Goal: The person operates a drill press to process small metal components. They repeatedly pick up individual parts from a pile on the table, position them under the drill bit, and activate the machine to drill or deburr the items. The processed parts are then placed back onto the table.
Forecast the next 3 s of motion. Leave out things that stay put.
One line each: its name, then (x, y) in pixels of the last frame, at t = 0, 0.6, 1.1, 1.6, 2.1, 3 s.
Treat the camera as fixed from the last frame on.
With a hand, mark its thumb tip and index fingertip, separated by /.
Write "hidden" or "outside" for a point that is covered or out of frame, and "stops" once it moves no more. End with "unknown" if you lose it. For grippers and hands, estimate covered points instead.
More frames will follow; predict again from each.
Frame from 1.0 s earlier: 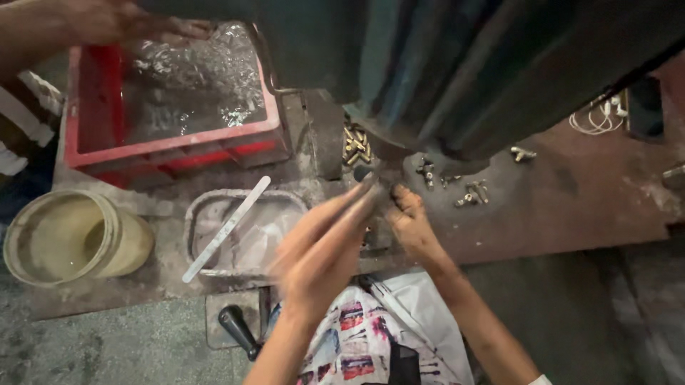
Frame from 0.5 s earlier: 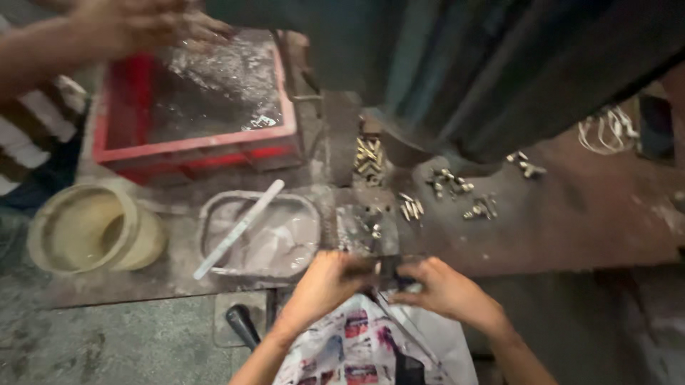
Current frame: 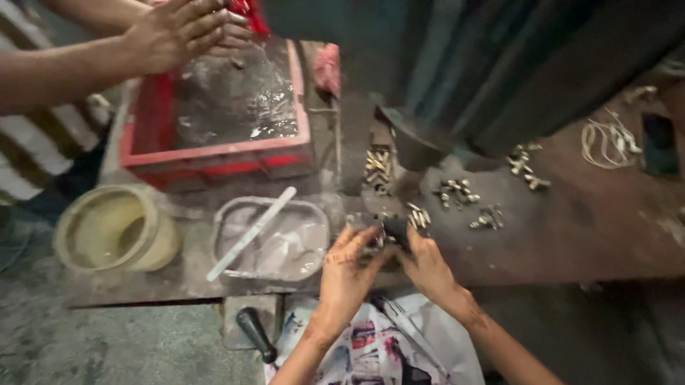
black holder block with metal fitting: (393, 230) (414, 213) (403, 192) (400, 175) (407, 191) (397, 179)
left hand: (386, 249)/(378, 225) (434, 274)/(433, 253) (471, 251)/(472, 239) (420, 243)/(431, 225) (402, 276)/(406, 270) (303, 253)/(311, 242)
right hand: (398, 248)/(404, 221) (401, 210)/(396, 209) (398, 209)/(388, 204) (408, 198)/(397, 195) (404, 194)/(401, 186) (394, 192)/(387, 182)

